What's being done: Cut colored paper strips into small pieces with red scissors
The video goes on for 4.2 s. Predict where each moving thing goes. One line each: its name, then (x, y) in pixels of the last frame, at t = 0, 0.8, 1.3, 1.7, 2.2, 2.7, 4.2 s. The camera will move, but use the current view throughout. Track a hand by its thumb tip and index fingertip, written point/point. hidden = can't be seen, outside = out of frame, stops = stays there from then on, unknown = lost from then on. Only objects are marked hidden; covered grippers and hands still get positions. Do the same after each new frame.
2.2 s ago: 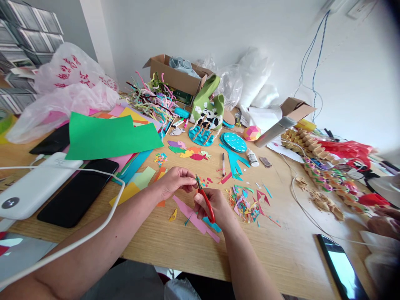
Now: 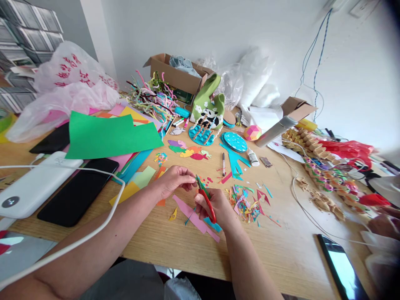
red scissors: (206, 201) (206, 199) (206, 199) (206, 200) (219, 190) (228, 187) (214, 194)
small green paper strip: (201, 184) (202, 184) (201, 184) (200, 184) (199, 180) (212, 176) (206, 184)
left hand: (197, 181)/(196, 181) (199, 180)/(197, 180) (197, 180)/(195, 179) (196, 180)/(195, 180) (196, 175)/(193, 176) (195, 177)/(195, 179) (199, 192)/(203, 189)
right hand: (190, 197)/(198, 206) (191, 195)/(198, 205) (191, 197)/(198, 205) (190, 198)/(199, 206) (203, 182)/(206, 187) (210, 180)/(216, 183) (201, 189)/(203, 188)

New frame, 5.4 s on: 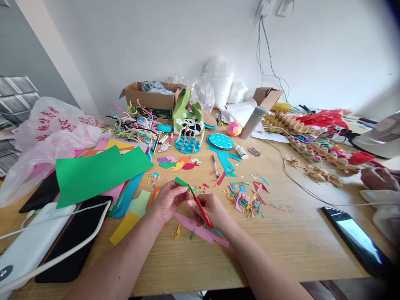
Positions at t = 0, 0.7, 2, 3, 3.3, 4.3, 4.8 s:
red scissors: (200, 207) (206, 188) (210, 190) stops
small green paper strip: (182, 182) (189, 169) (190, 171) stops
left hand: (190, 189)/(185, 189) (198, 174)/(192, 169) (200, 175)/(195, 172) (201, 176)/(197, 174) stops
right hand: (185, 204)/(195, 214) (194, 185)/(198, 196) (198, 187)/(203, 198) stops

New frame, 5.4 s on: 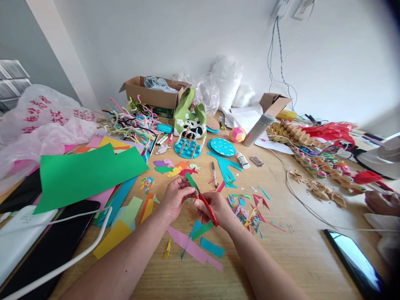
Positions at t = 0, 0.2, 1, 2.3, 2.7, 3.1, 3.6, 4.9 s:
small green paper strip: (190, 180) (190, 180) (192, 180) (196, 180) (198, 180) (199, 181) (201, 182) (203, 189)

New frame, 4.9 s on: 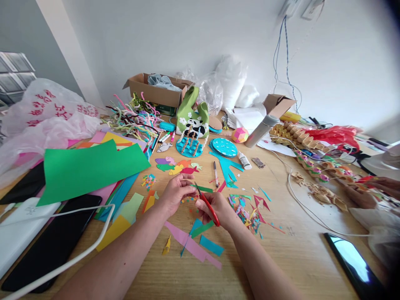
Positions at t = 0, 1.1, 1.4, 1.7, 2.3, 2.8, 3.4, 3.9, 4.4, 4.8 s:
small green paper strip: (204, 188) (198, 188) stops

